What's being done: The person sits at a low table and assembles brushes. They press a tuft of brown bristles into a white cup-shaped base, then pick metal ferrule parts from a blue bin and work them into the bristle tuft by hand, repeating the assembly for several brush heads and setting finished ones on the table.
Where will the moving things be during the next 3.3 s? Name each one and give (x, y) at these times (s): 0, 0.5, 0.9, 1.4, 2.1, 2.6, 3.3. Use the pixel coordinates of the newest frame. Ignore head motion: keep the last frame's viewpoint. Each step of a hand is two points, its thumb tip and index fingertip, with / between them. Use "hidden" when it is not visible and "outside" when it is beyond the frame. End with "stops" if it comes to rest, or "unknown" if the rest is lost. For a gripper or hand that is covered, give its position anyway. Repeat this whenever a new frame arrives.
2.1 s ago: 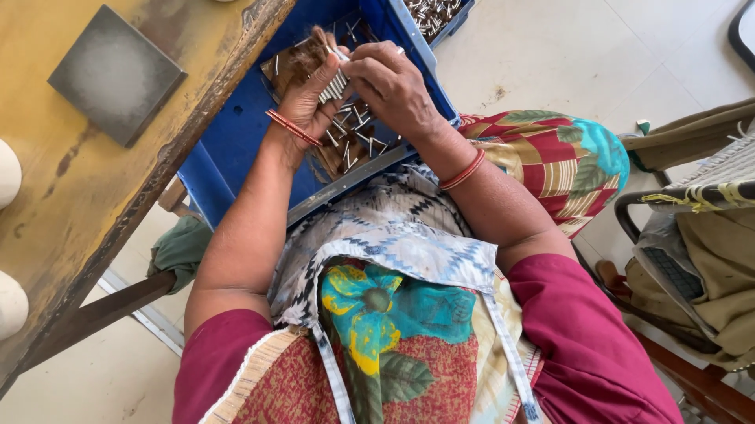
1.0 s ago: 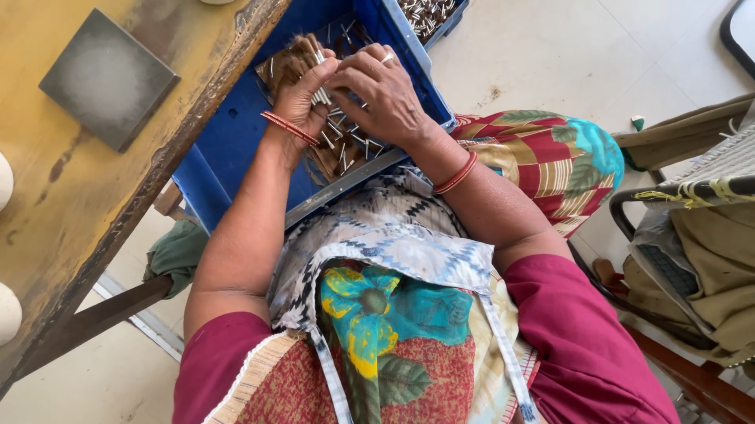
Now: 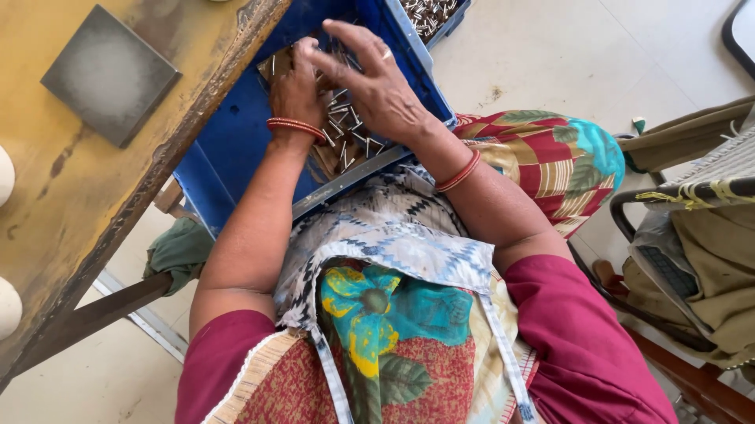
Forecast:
bundle of brown-bristled brush heads with metal ferrules: (323, 75) (324, 78) (327, 88) (331, 93) (308, 67) (303, 71) (329, 94)
left hand: (328, 87)/(313, 42) (316, 69)/(300, 19) (328, 82)/(304, 23) (340, 91)/(306, 28) (327, 61)/(325, 51) (319, 62)/(321, 53) (357, 106)/(353, 74)
right hand: (352, 76)/(316, 42) (359, 76)/(330, 56) (338, 94)/(324, 77) (332, 89)/(330, 81) (344, 76)/(345, 62) (344, 73)/(340, 48) (335, 130)/(303, 75)

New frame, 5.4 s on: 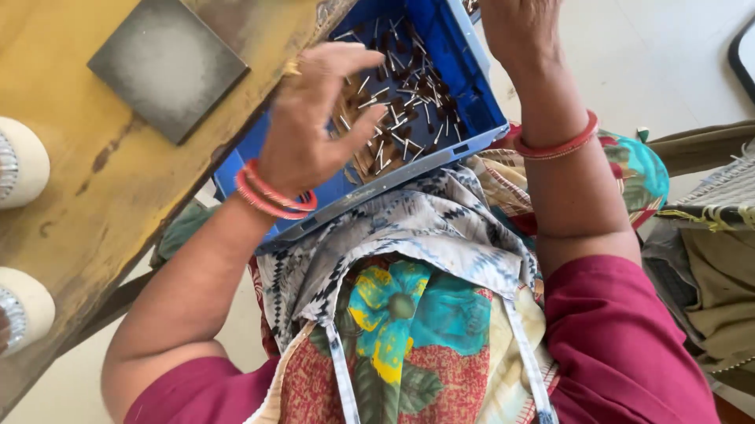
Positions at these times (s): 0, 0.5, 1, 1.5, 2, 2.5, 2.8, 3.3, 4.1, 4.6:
bundle of brown-bristled brush heads with metal ferrules: hidden hidden hidden (367, 65) (343, 70) (347, 80) (344, 86) (350, 83) (342, 69) (331, 81)
blue plastic bin: (354, 118) (344, 133) (341, 132) (327, 137) (326, 128) stops
left hand: (382, 116)/(372, 57) (371, 103)/(323, 64) (380, 189)/(395, 136) (381, 91)/(384, 85) (354, 109)/(317, 36) (353, 117)/(326, 44) (347, 114)/(333, 53) (331, 88)/(333, 77) (337, 56)/(357, 63) (333, 75)/(344, 82)

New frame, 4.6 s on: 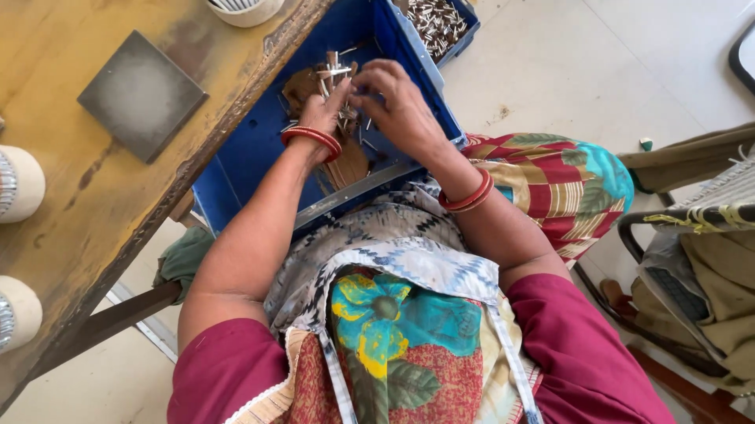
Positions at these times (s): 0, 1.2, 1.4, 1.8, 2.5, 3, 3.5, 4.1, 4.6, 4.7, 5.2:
bundle of brown-bristled brush heads with metal ferrules: (337, 85) (363, 99) (343, 83) (326, 83) (345, 88) (336, 80) (350, 94) (348, 98) (346, 88) (341, 85) (358, 97)
left hand: (340, 81)/(350, 89) (380, 97)/(380, 97) (343, 62)/(359, 67) (332, 64)/(340, 67) (372, 102)/(368, 83) (350, 66)/(358, 65) (371, 103)/(372, 88) (372, 103)/(377, 90) (368, 104)/(370, 92) (367, 99)/(366, 90) (371, 100)/(376, 97)
right hand: (355, 100)/(357, 80) (384, 70)/(377, 62) (366, 96)/(350, 86) (359, 121)/(347, 109) (358, 100)/(350, 81) (352, 121)/(348, 98) (366, 97)/(360, 84) (356, 127)/(335, 73) (359, 102)/(356, 70) (363, 101)/(358, 90) (356, 108)/(354, 57)

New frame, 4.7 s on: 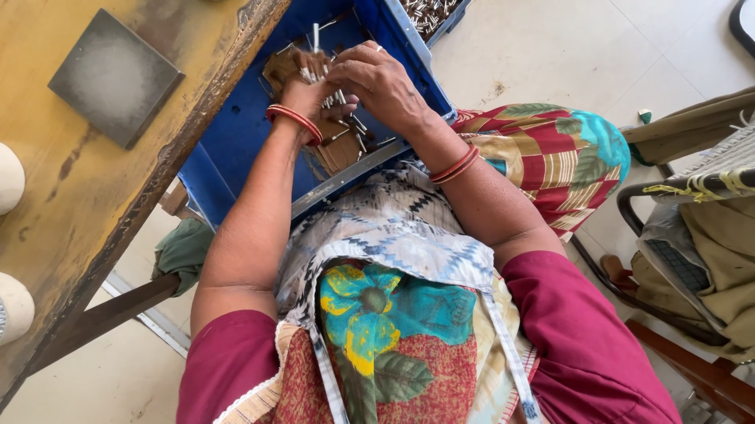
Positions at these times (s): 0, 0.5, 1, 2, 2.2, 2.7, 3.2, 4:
bundle of brown-bristled brush heads with metal ferrules: (316, 71) (337, 81) (331, 81) (310, 70) (330, 90) (327, 78) (339, 88) (352, 58)
left hand: (346, 82)/(345, 73) (350, 83)/(356, 79) (352, 93)/(353, 71) (326, 54)/(334, 49) (355, 92)/(344, 49) (330, 73)/(325, 55) (353, 94)/(337, 38) (256, 56)/(221, 17)
right hand: (339, 85)/(332, 73) (328, 93)/(318, 38) (326, 98)/(316, 49) (327, 101)/(322, 73) (333, 120)/(306, 57) (321, 117)/(317, 30) (320, 107)/(333, 71) (333, 12)/(345, 45)

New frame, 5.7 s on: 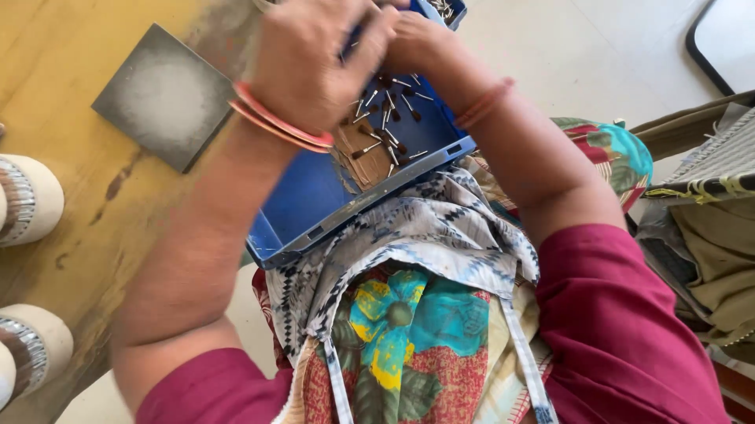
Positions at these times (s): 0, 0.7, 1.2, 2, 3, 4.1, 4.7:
small bunch of brush heads with metal ferrules: hidden (322, 100) (314, 75) (318, 70) (308, 66) (325, 63) (332, 64)
left hand: (408, 48)/(412, 41) (323, 95)/(325, 94) (307, 80)/(312, 76) (324, 73)/(329, 66) (306, 62)/(306, 67) (344, 70)/(332, 55) (345, 64)/(333, 50)
right hand: (362, 73)/(362, 67) (336, 80)/(329, 70) (345, 78)/(337, 65) (359, 73)/(356, 66) (354, 56)/(347, 48) (344, 57)/(344, 57) (354, 60)/(350, 51)

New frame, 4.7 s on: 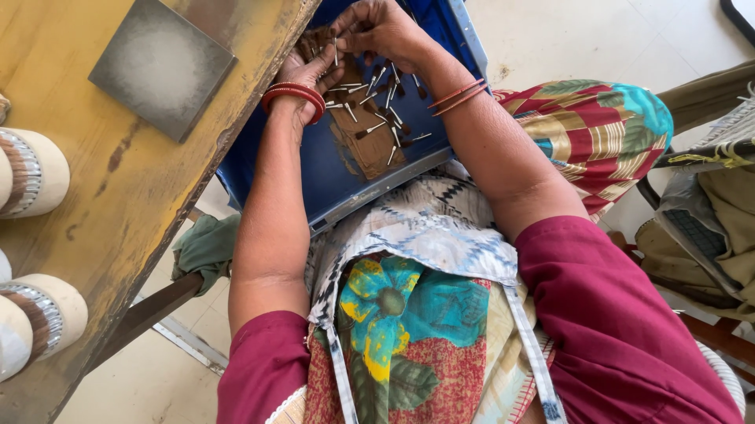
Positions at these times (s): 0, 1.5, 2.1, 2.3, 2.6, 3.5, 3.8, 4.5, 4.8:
small bunch of brush heads with metal ferrules: hidden hidden (342, 115) (276, 69) (281, 76) (274, 63) (296, 75) (268, 64) (292, 81)
left hand: (332, 49)/(319, 35) (373, 145)/(385, 133) (334, 127)/(351, 119) (289, 74)/(298, 72) (286, 62)/(290, 60) (283, 59)/(278, 50) (300, 74)/(295, 62) (278, 67)/(278, 58) (299, 81)/(296, 76)
right hand: (338, 43)/(334, 33) (186, 68)/(179, 62) (321, 68)/(323, 60) (310, 31)/(313, 28) (287, 52)/(285, 48) (304, 60)/(293, 45) (314, 66)/(300, 47) (323, 78)/(302, 68) (322, 88)/(310, 75)

